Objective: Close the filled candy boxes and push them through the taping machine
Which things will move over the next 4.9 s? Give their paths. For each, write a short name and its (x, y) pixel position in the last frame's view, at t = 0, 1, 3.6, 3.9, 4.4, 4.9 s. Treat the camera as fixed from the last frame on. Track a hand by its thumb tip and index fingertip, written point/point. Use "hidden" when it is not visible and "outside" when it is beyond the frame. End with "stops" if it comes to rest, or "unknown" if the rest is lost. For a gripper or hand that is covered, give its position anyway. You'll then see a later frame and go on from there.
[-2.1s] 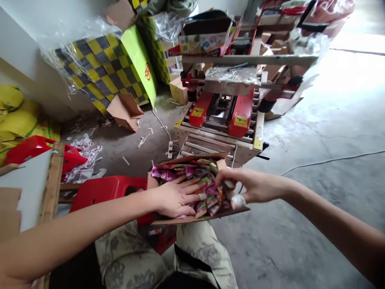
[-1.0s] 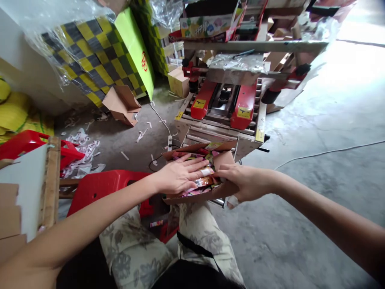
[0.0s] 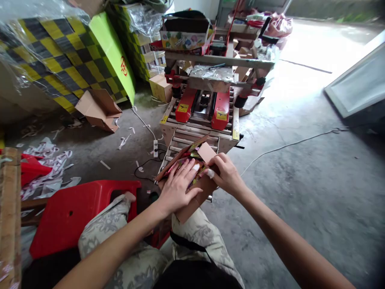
left hand: (199, 188)/(198, 166) (193, 175)/(202, 173) (203, 177)/(194, 156) (190, 171)/(186, 155) (180, 150)/(179, 140) (189, 148)/(188, 140)
right hand: (207, 169)/(209, 167) (201, 158)/(201, 159) unknown

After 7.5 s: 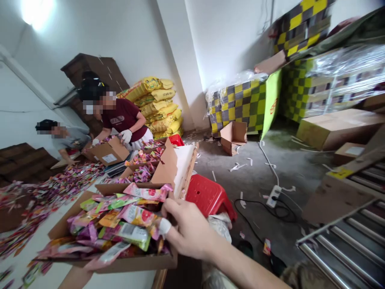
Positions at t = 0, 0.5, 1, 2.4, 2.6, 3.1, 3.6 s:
cardboard box of candy: (114, 229) outside outside outside outside outside outside
right hand: (159, 223)/(166, 221) outside unknown

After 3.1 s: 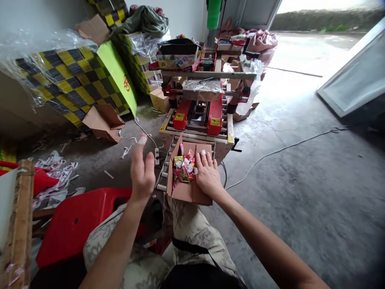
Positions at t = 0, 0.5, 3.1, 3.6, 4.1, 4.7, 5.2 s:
cardboard box of candy: hidden hidden hidden (91, 280) (197, 171) (195, 171) (194, 173)
left hand: (161, 158)/(153, 140) (187, 161)/(185, 151) unknown
right hand: (198, 169)/(197, 154) (193, 174)/(183, 166) unknown

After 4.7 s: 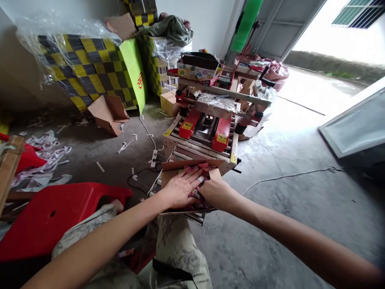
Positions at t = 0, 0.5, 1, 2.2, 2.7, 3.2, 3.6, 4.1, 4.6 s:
cardboard box of candy: (192, 186) (190, 188) (192, 186) (198, 189) (201, 187) (201, 187) (200, 183) (198, 141) hidden
left hand: (199, 202)/(205, 179) (200, 199)/(203, 176) (197, 189)/(204, 178) (188, 157)/(193, 154) (202, 176)/(203, 165) (212, 199)/(201, 175) (204, 195)/(201, 174) (171, 190)/(173, 180) unknown
right hand: (206, 191)/(204, 194) (213, 212)/(206, 186) (218, 184)/(212, 176) (201, 180)/(196, 166) (213, 177)/(214, 168) (209, 164)/(207, 160) (194, 227)/(199, 191) (198, 153)/(200, 139) unknown

